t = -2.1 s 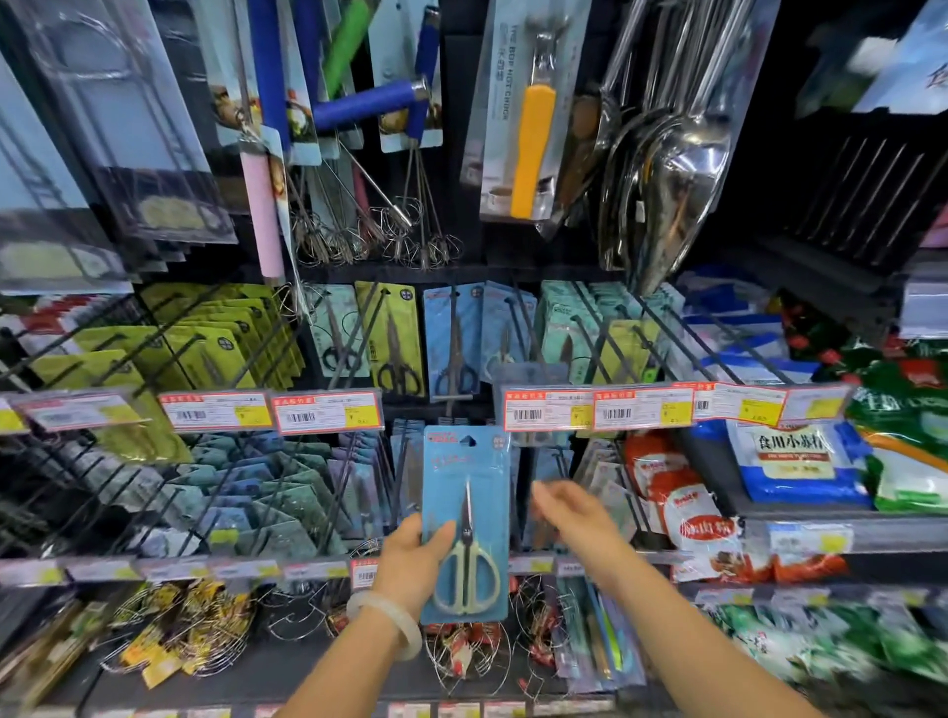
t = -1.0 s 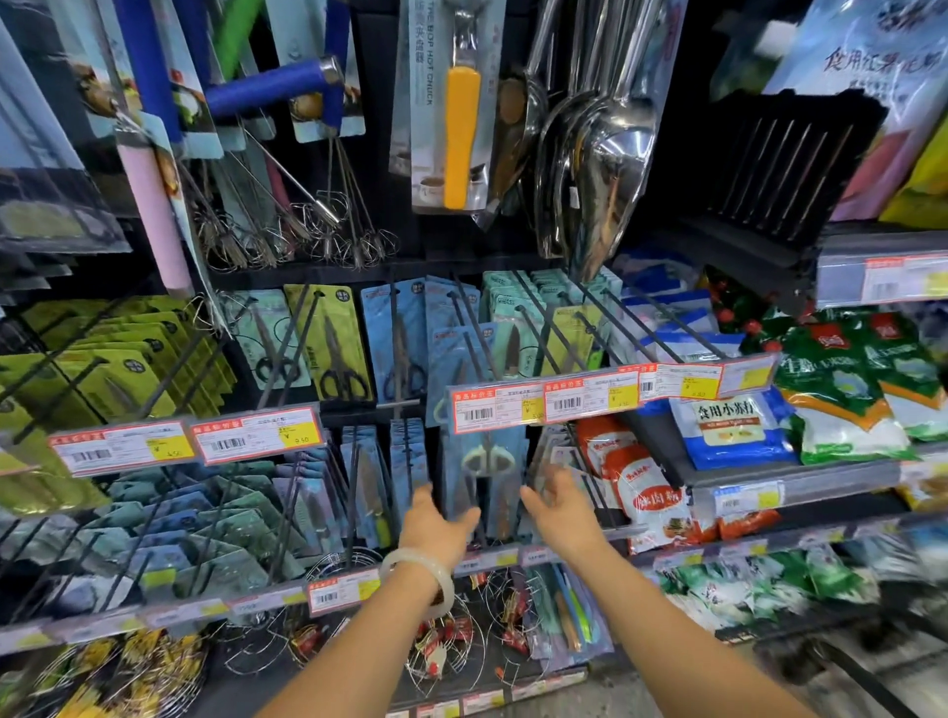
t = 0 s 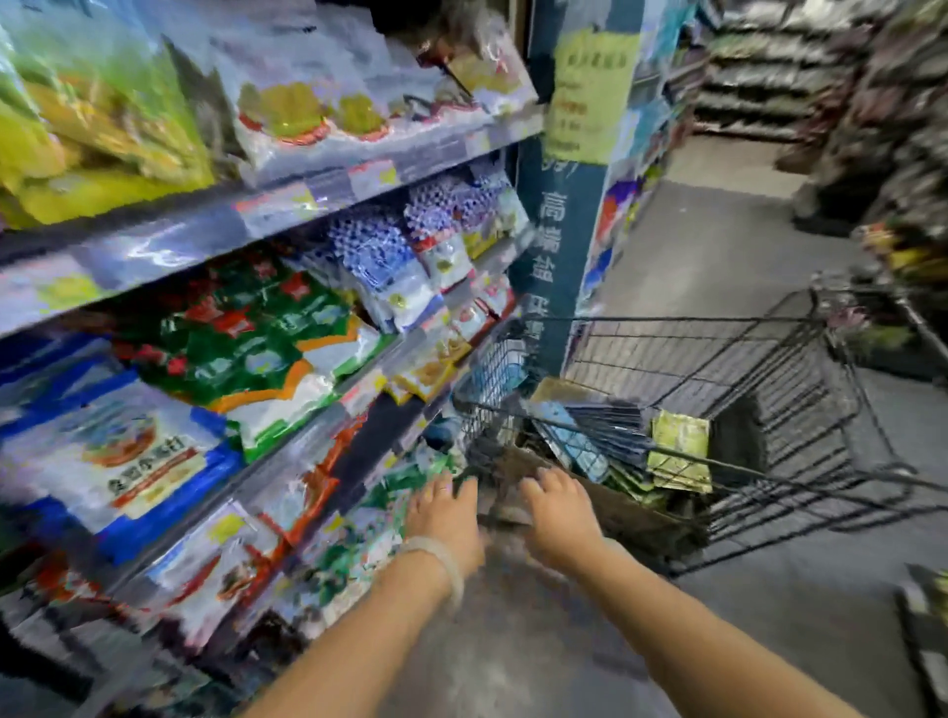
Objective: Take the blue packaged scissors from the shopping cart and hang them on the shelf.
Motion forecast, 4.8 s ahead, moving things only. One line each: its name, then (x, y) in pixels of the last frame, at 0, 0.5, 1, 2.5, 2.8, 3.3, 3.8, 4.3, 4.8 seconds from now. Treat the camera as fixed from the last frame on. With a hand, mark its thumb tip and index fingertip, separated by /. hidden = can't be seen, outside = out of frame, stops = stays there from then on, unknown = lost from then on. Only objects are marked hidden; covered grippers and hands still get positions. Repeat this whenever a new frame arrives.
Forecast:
blue pack of white-handled scissors: (570, 440) (570, 440) (570, 440) (528, 390) (528, 394) (516, 368) (438, 396) outside outside
blue pack of white-handled scissors: hidden hidden hidden (580, 405) (574, 405) (577, 337) (490, 344) (195, 712) outside
left hand: (488, 524)/(469, 466) (576, 426)/(566, 390) (565, 384)/(559, 364) (537, 392)/(533, 389) (535, 395)/(526, 393) (527, 364)/(516, 366) (435, 397)/(438, 390) outside outside
right hand: (523, 515)/(524, 478) (612, 429)/(618, 404) (594, 399)/(603, 386) (575, 435)/(581, 428) (570, 441)/(575, 425) (573, 366)/(573, 364) (479, 366)/(477, 364) (198, 694)/(191, 692) outside

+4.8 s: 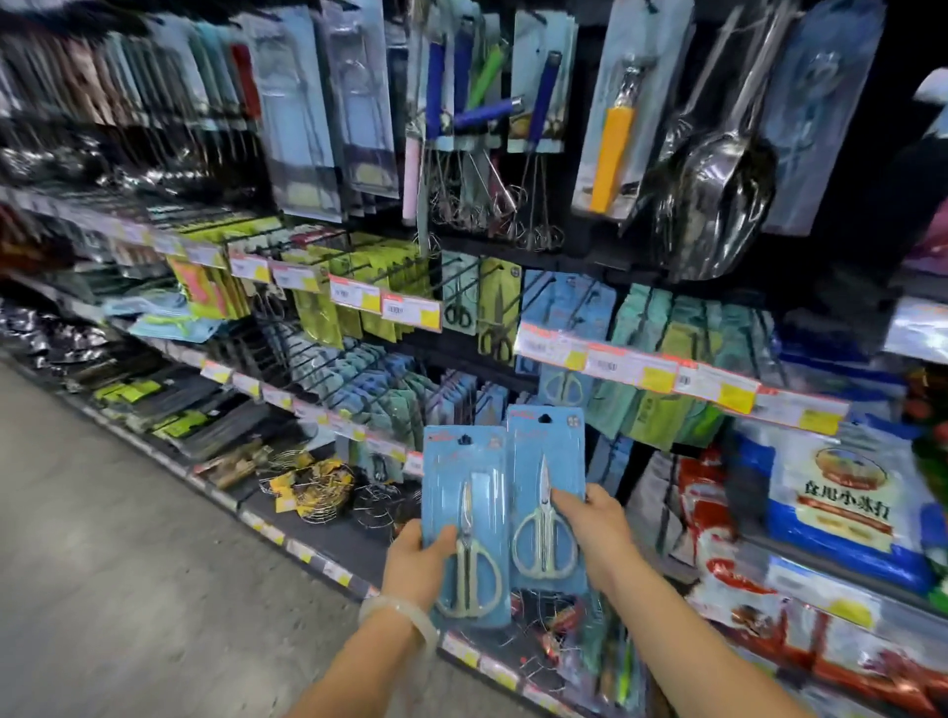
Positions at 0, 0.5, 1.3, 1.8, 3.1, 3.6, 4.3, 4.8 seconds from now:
blue pack of white-handled scissors: (467, 526) (463, 438) (470, 425) (512, 434) (563, 350) hidden hidden hidden
blue pack of white-handled scissors: (545, 497) (546, 404) (547, 403) (559, 336) hidden hidden hidden hidden
left hand: (452, 527)/(447, 540) (450, 442)/(437, 450) (458, 421)/(458, 430) (500, 433)/(497, 430) (571, 523)/(594, 467) outside outside outside
right hand: (546, 492)/(552, 501) (558, 405)/(558, 406) (566, 402)/(579, 415) (524, 440)/(527, 434) (594, 530)/(635, 508) outside unknown

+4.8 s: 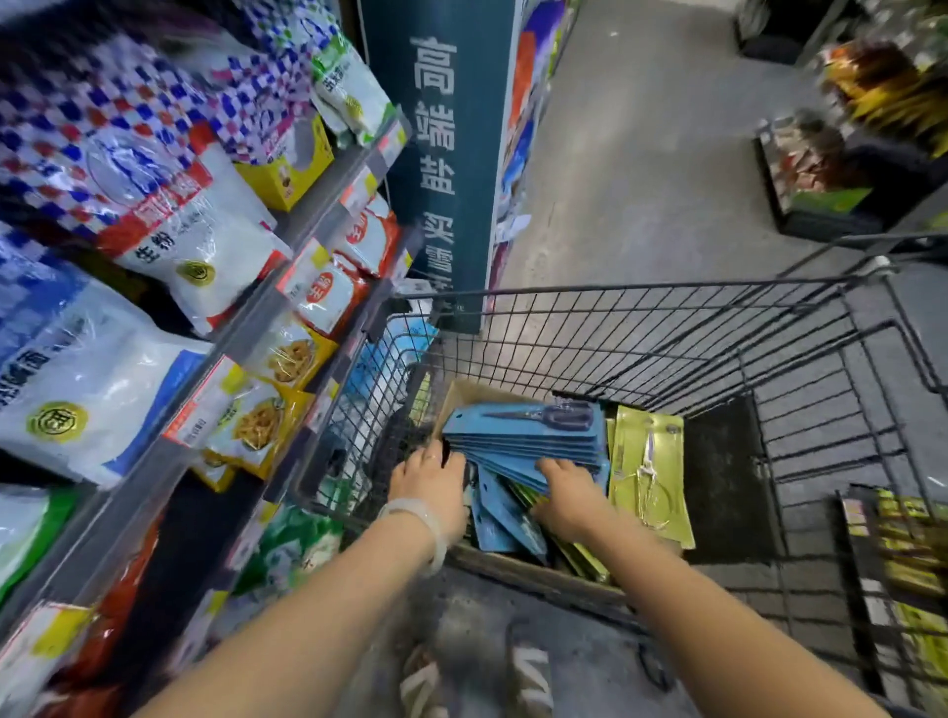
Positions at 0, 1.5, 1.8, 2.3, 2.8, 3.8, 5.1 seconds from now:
blue pack of white-handled scissors: (511, 512) (476, 430) (422, 448) (413, 450) (439, 438) outside hidden
blue pack of white-handled scissors: (490, 526) (490, 526) (493, 511) (475, 513) (498, 403) outside hidden
left hand: (464, 494)/(459, 448) (487, 440)/(476, 431) (443, 469)/(428, 463) (433, 471)/(418, 465) (455, 454)/(448, 436) outside unknown
right hand: (526, 504)/(538, 457) (488, 434)/(478, 428) (494, 490)/(491, 469) (484, 507)/(480, 487) (489, 377)/(484, 373) outside unknown

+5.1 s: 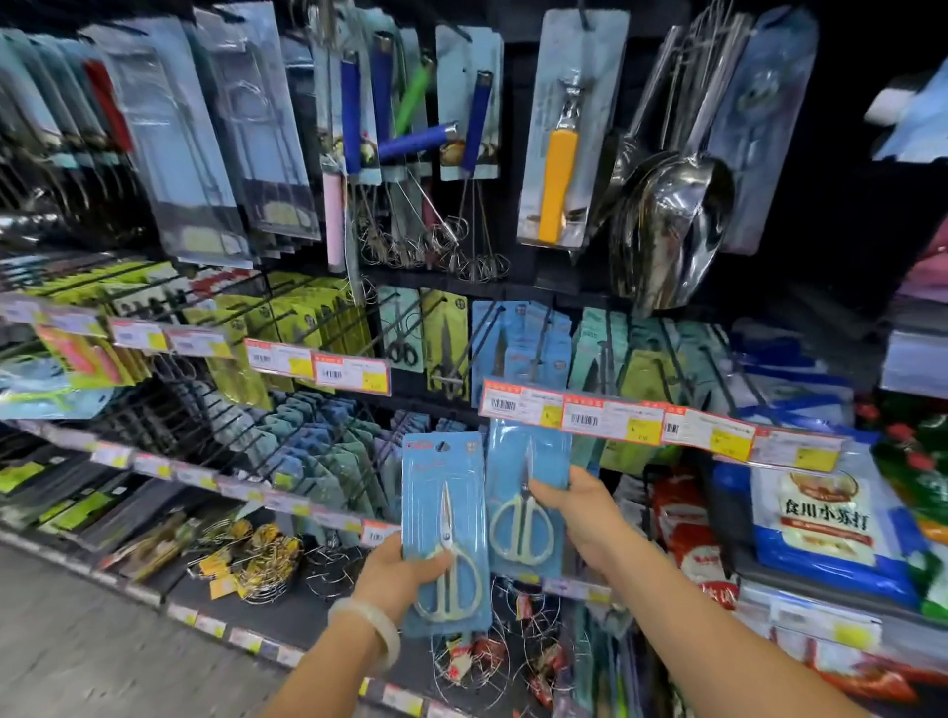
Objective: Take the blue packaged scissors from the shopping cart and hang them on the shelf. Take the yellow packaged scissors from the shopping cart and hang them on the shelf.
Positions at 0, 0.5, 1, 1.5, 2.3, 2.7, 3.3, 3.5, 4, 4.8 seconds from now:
blue pack of white-handled scissors: (446, 533) (429, 501) (488, 506) (518, 472) (524, 397) hidden hidden hidden hidden hidden
blue pack of white-handled scissors: (527, 491) (519, 463) (526, 371) hidden hidden hidden hidden hidden hidden hidden
left hand: (456, 562)/(450, 549) (431, 529)/(428, 507) (488, 505)/(481, 501) (504, 472)/(498, 476) (606, 613)/(614, 541) outside outside unknown
right hand: (526, 484)/(527, 468) (533, 443)/(558, 446) (506, 506)/(507, 501) (531, 467)/(529, 454) (622, 615)/(657, 593) outside unknown

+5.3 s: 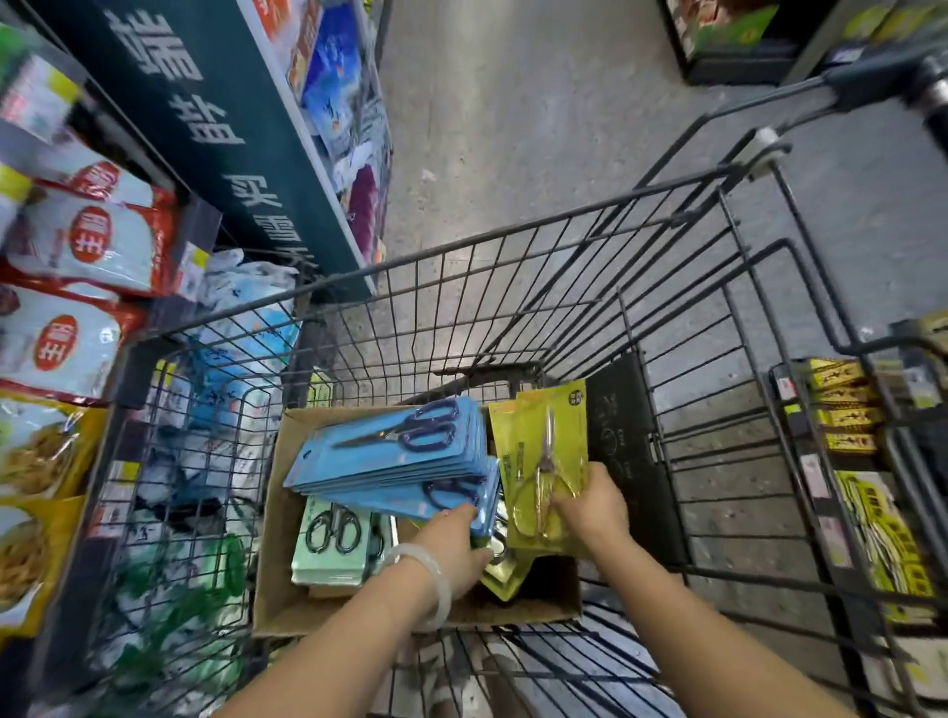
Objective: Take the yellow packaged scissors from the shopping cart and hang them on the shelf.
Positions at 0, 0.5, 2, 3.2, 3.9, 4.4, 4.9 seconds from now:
yellow pack of gold scissors: (548, 466) (461, 462) (411, 500) (392, 504) (338, 490) (36, 601) hidden
yellow pack of gold scissors: (504, 462) (504, 462) (513, 479) (502, 492) (473, 517) hidden hidden
left hand: (494, 542)/(477, 503) (457, 481)/(440, 470) (399, 516)/(386, 501) (385, 519)/(358, 497) (317, 517)/(293, 513) outside unknown
right hand: (551, 491)/(577, 475) (466, 496)/(497, 467) (537, 478)/(581, 430) (518, 501)/(582, 460) (529, 468)/(548, 442) (287, 479)/(276, 445) unknown

